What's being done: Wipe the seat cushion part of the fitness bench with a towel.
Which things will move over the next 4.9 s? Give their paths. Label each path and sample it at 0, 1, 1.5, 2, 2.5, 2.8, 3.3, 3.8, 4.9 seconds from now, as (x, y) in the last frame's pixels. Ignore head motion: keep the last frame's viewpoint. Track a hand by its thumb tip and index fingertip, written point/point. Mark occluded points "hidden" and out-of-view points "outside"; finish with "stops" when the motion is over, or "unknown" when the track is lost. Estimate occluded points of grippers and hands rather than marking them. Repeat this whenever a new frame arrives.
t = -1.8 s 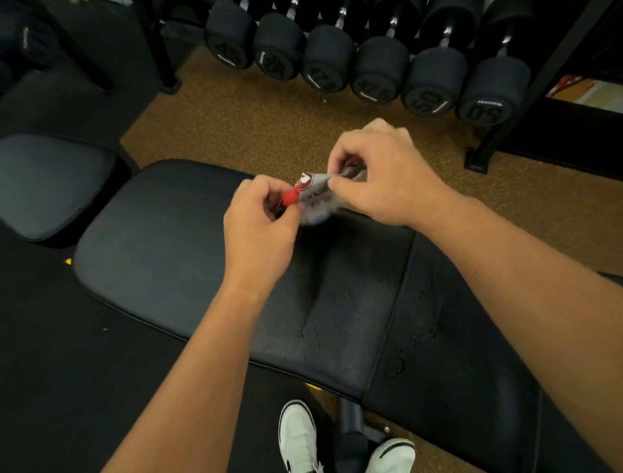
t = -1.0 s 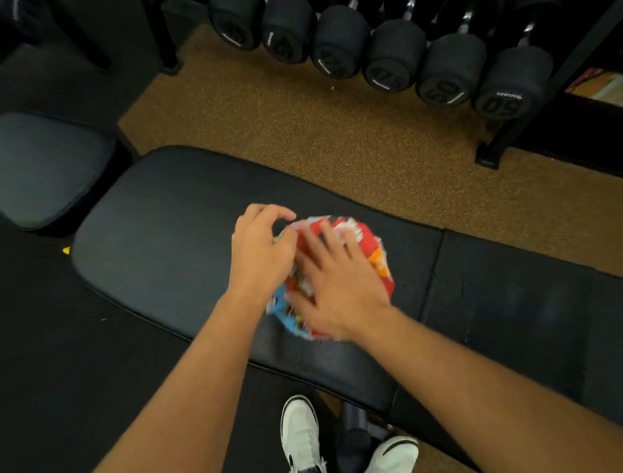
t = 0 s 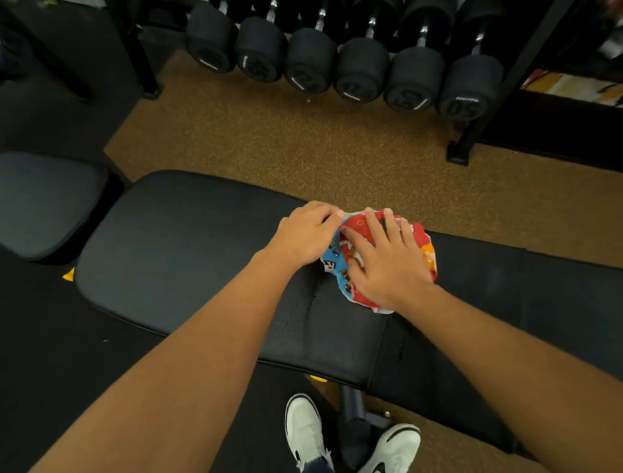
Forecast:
colorful cartoon-print towel: (380, 260) (337, 335) (395, 333) (450, 337) (463, 328) (465, 331) (505, 312) (578, 297) outside
left hand: (341, 211)/(345, 224) (344, 205)/(344, 211) (395, 234)/(393, 234) (446, 247)/(433, 239) (448, 242)/(428, 246) (447, 237)/(426, 242) (449, 270)/(436, 266) (506, 306)/(492, 301) (538, 312)/(504, 308)
right hand: (350, 257)/(351, 228) (318, 373)/(291, 335) (363, 355)/(346, 310) (416, 362)/(397, 310) (429, 332)/(410, 287) (427, 344)/(411, 297) (460, 324)/(446, 278) (543, 293)/(535, 252) (617, 416)/(578, 354)

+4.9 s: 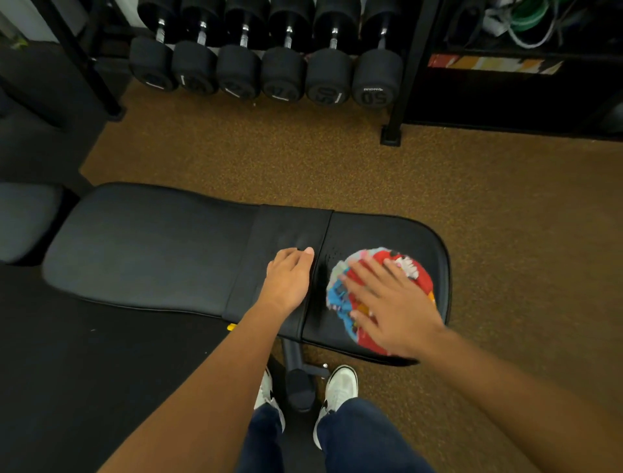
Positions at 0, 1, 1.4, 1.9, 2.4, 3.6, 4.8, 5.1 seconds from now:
colorful cartoon-print towel: (381, 298) (373, 259) (358, 319) (353, 266) (315, 313) (318, 290) (360, 305) (376, 257)
left hand: (307, 249)/(309, 252) (303, 247)/(307, 250) (296, 246)/(309, 251) (295, 243)/(305, 249) (284, 242)/(298, 247) (262, 261)/(270, 264) (317, 257)/(320, 254) (309, 257)/(313, 254)
right hand: (353, 308)/(349, 276) (338, 264)/(344, 233) (335, 347)/(319, 315) (323, 270)/(327, 238) (300, 337)/(281, 316) (288, 303)/(284, 278) (328, 325)/(322, 288) (351, 260)/(348, 238)

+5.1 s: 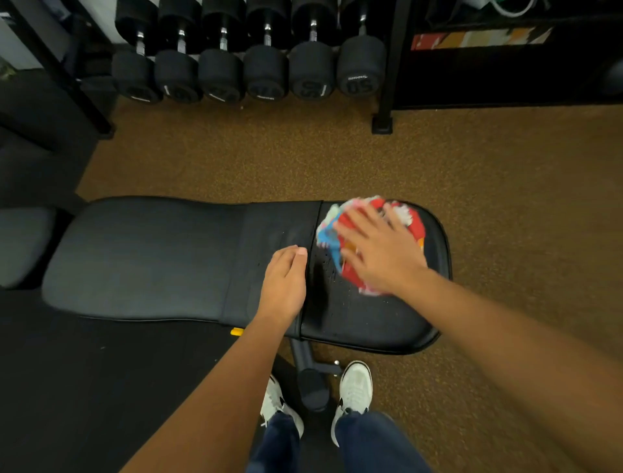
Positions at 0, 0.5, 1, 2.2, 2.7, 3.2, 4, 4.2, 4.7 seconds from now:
colorful cartoon-print towel: (372, 244) (342, 311) (351, 245) (346, 278) (336, 272) (305, 277) (329, 219) (336, 225) (395, 223)
left hand: (300, 249)/(306, 247) (289, 245)/(304, 243) (286, 241)/(301, 241) (280, 243)/(299, 245) (275, 243)/(293, 246) (243, 272)/(246, 264) (254, 295)/(239, 269) (253, 295)/(240, 269) (286, 273)/(276, 250)
right hand: (345, 249)/(341, 227) (313, 316)/(302, 297) (348, 219)/(342, 221) (313, 296)/(311, 258) (298, 283)/(304, 243) (277, 295)/(269, 269) (302, 221)/(300, 195) (306, 221)/(312, 194) (367, 219)/(374, 198)

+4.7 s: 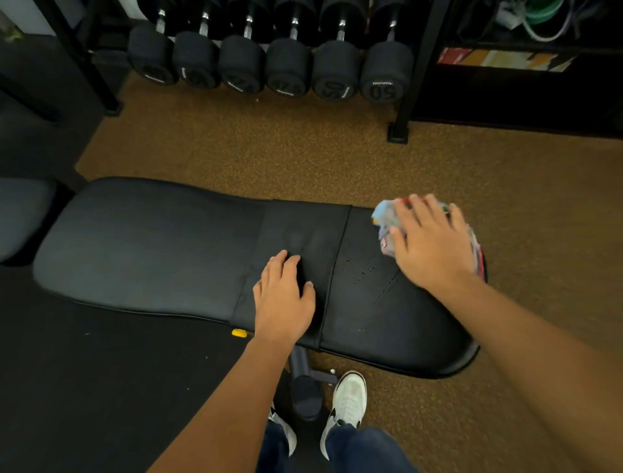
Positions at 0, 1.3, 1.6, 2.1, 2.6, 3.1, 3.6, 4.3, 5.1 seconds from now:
colorful cartoon-print towel: (426, 237) (296, 209) (295, 215) (222, 203) (199, 193) (178, 192) (173, 190) (121, 184) (89, 198)
left hand: (307, 279)/(297, 253) (241, 207)/(247, 194) (244, 201)/(249, 193) (186, 185)/(194, 183) (167, 181)/(177, 179) (144, 182)/(150, 175) (105, 189)/(103, 180) (76, 198)/(71, 194) (51, 205)/(58, 204)
right hand: (398, 230)/(404, 209) (256, 187)/(270, 198) (279, 192)/(290, 207) (200, 184)/(214, 194) (176, 176)/(192, 184) (158, 177)/(176, 181) (153, 176)/(173, 179) (100, 179)/(115, 175) (66, 195)/(77, 193)

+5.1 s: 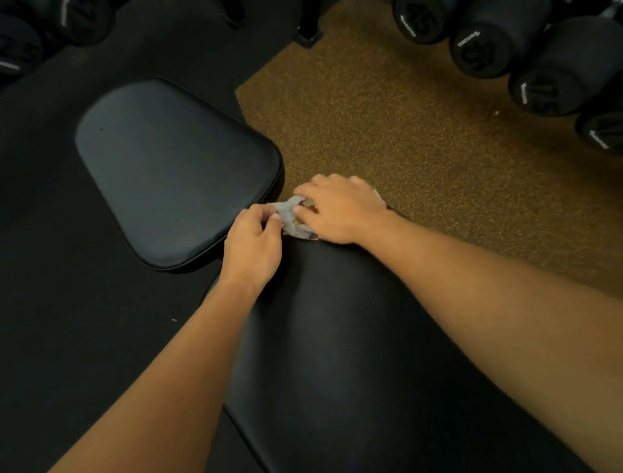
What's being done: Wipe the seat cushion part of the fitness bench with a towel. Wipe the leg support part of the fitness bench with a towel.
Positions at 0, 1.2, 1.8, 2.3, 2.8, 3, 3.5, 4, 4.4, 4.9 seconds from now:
colorful cartoon-print towel: (321, 215) (265, 262) (244, 278) (234, 299) (230, 348) (222, 330) (258, 400) outside outside outside
left hand: (275, 213)/(280, 209) (223, 257)/(238, 249) (236, 281)/(212, 281) (217, 295)/(209, 302) (218, 331)/(212, 350) (195, 306)/(209, 329) (229, 381)/(234, 390) (287, 461)/(285, 453) outside outside
right hand: (297, 200)/(303, 191) (246, 285)/(233, 255) (296, 242)/(285, 218) (283, 246)/(289, 224) (254, 301)/(251, 274) (253, 335)/(250, 318) (271, 342)/(257, 315) outside/(297, 459) outside outside

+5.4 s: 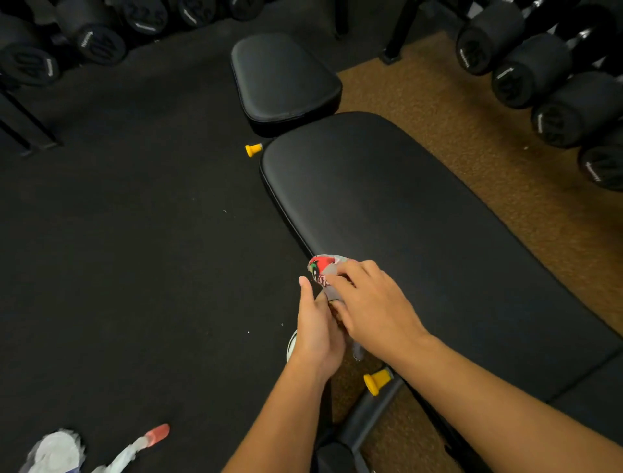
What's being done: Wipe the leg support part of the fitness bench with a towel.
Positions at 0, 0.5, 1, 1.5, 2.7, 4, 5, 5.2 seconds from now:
colorful cartoon-print towel: (337, 295) (395, 324) (448, 380) outside outside outside outside outside
left hand: (306, 276)/(349, 277) (323, 340)/(362, 341) (357, 381)/(383, 388) outside outside outside outside outside
right hand: (338, 309)/(333, 281) (348, 336)/(339, 290) (396, 381)/(398, 327) outside outside outside outside outside

